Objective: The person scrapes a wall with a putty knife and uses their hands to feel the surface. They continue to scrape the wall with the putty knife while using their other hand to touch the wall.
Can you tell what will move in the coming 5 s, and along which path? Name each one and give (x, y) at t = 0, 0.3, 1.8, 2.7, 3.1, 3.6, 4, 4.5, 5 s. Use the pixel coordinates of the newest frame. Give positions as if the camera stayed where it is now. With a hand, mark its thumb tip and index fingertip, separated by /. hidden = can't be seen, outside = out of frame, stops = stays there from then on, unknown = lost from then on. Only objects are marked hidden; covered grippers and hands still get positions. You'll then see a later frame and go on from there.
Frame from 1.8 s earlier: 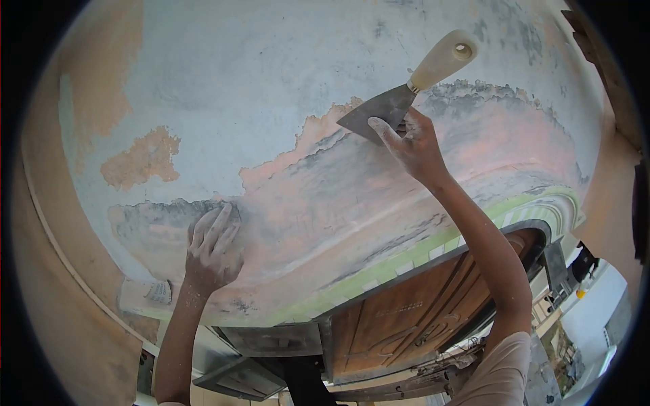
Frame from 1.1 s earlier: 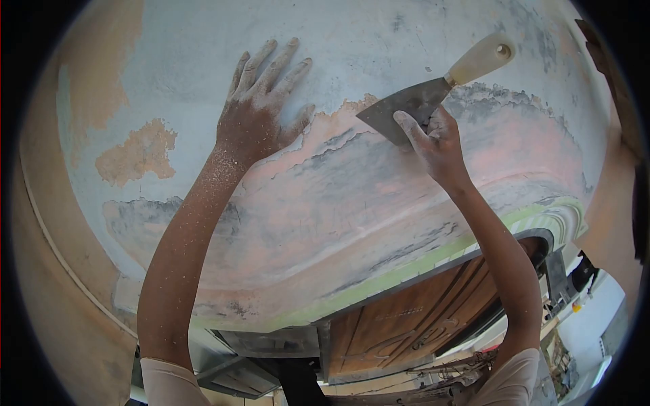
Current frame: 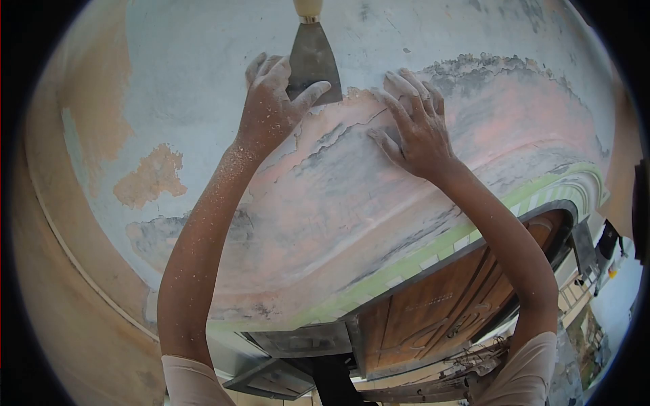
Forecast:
putty knife with cream handle: (310, 22) (281, 18) (268, 43) (237, 52) (226, 59) (257, 71) (252, 75) (233, 79) (226, 75)
left hand: (323, 90)/(306, 72) (308, 79)/(289, 59) (307, 91)/(275, 68) (306, 96)/(269, 76) (299, 92)/(260, 79) (306, 110)/(274, 85) (302, 108)/(261, 90) (304, 102)/(260, 87) (306, 101)/(270, 90)
right hand: (375, 130)/(376, 94) (386, 142)/(377, 114) (370, 155)/(360, 128) (372, 156)/(360, 130) unknown

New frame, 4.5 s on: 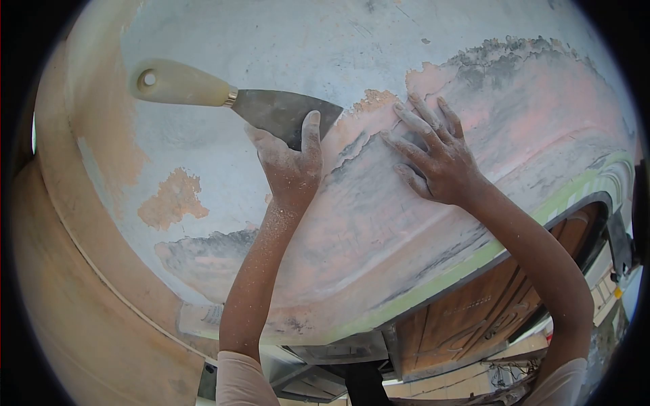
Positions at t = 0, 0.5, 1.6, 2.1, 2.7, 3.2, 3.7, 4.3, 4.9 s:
putty knife with cream handle: (234, 97) (225, 94) (263, 91) (232, 97) (248, 91) (265, 89) (230, 84) (269, 86) (243, 81)
left hand: (317, 114)/(266, 102) (319, 112)/(277, 104) (333, 114)/(284, 98) (326, 109)/(259, 97) (325, 111)/(266, 96) (329, 115)/(269, 93) (331, 105)/(281, 92) (337, 107)/(286, 91) (338, 105)/(290, 90)
right hand: (403, 165)/(387, 139) (403, 164)/(386, 138) (401, 166)/(386, 140) (401, 165)/(385, 140) (401, 151)/(410, 97) unknown

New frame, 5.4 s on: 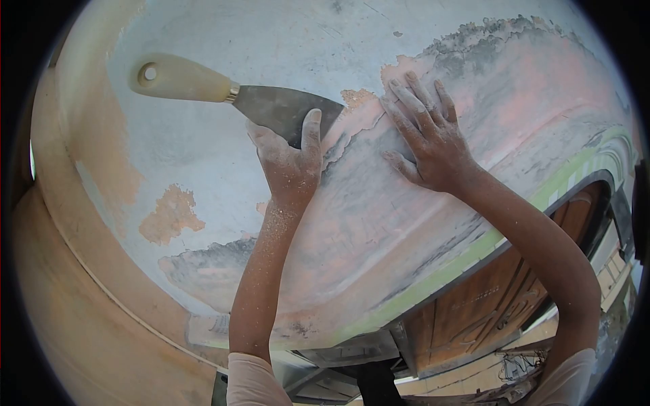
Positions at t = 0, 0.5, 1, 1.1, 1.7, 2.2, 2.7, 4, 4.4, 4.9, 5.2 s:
putty knife with cream handle: (236, 93) (238, 96) (255, 95) (213, 95) (233, 78) (218, 74) (239, 77) (234, 85) (245, 88) (228, 79) (238, 77)
left hand: (308, 108)/(259, 102) (310, 115)/(256, 102) (318, 118)/(269, 103) (311, 111)/(262, 100) (313, 98)/(262, 88) (307, 93)/(259, 84) (313, 97)/(263, 86) (314, 103)/(261, 93) (319, 104)/(268, 95) (308, 98)/(252, 88) (318, 101)/(269, 87)

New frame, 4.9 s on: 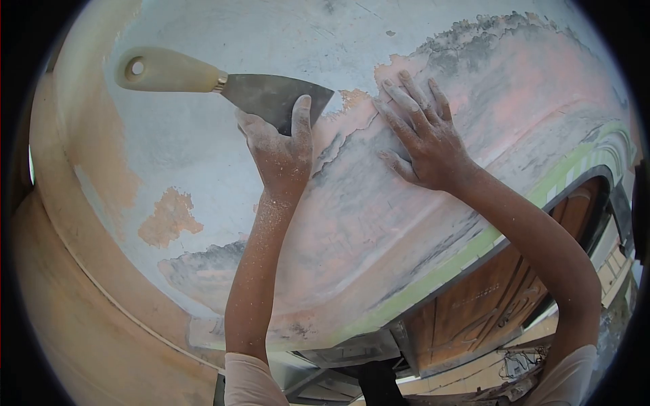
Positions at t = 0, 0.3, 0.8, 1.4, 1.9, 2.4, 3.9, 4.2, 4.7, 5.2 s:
putty knife with cream handle: (222, 82) (232, 79) (229, 78) (245, 82) (219, 79) (238, 79) (242, 86) (220, 87) (235, 92) (238, 78)
left hand: (302, 99)/(246, 91) (312, 102)/(263, 89) (317, 99)/(264, 86) (316, 100)/(265, 90) (309, 95)/(262, 88) (317, 99)/(268, 89) (313, 104)/(262, 93) (314, 107)/(265, 95) (311, 108)/(248, 94) (314, 98)/(263, 89)

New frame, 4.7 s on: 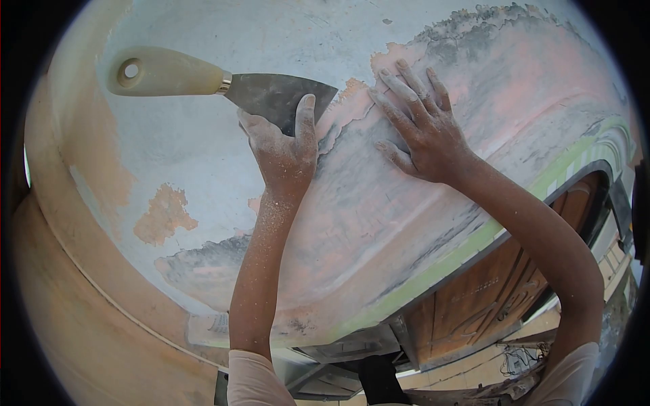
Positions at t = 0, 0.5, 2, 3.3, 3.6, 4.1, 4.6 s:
putty knife with cream handle: (226, 83) (229, 69) (244, 56) (258, 45) (233, 50) (242, 48) (245, 47)
left hand: (305, 98)/(240, 85) (308, 87)/(255, 79) (322, 82)/(268, 70) (335, 87)/(286, 72) (333, 80)/(285, 71) (329, 84)/(288, 77) (346, 94)/(297, 74)

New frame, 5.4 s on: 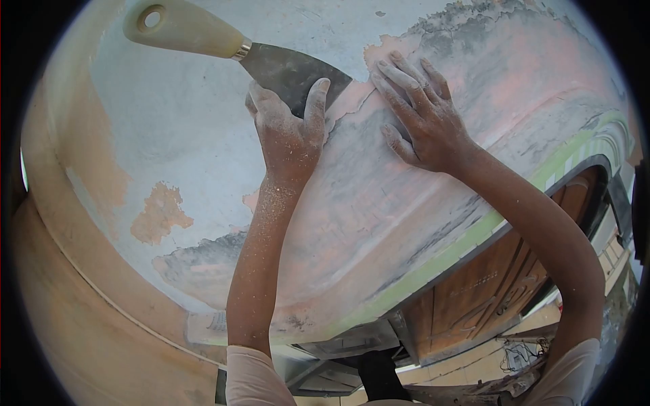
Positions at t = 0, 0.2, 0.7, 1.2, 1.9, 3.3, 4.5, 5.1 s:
putty knife with cream handle: (244, 51) (250, 55) (244, 54) (215, 60) (210, 67) (219, 63) (229, 66) (208, 70)
left hand: (319, 84)/(264, 74) (331, 88)/(274, 70) (318, 85)/(264, 73) (314, 75)/(269, 71) (307, 82)/(259, 76) (322, 83)/(273, 76) (315, 92)/(251, 72) (311, 87)/(256, 75)

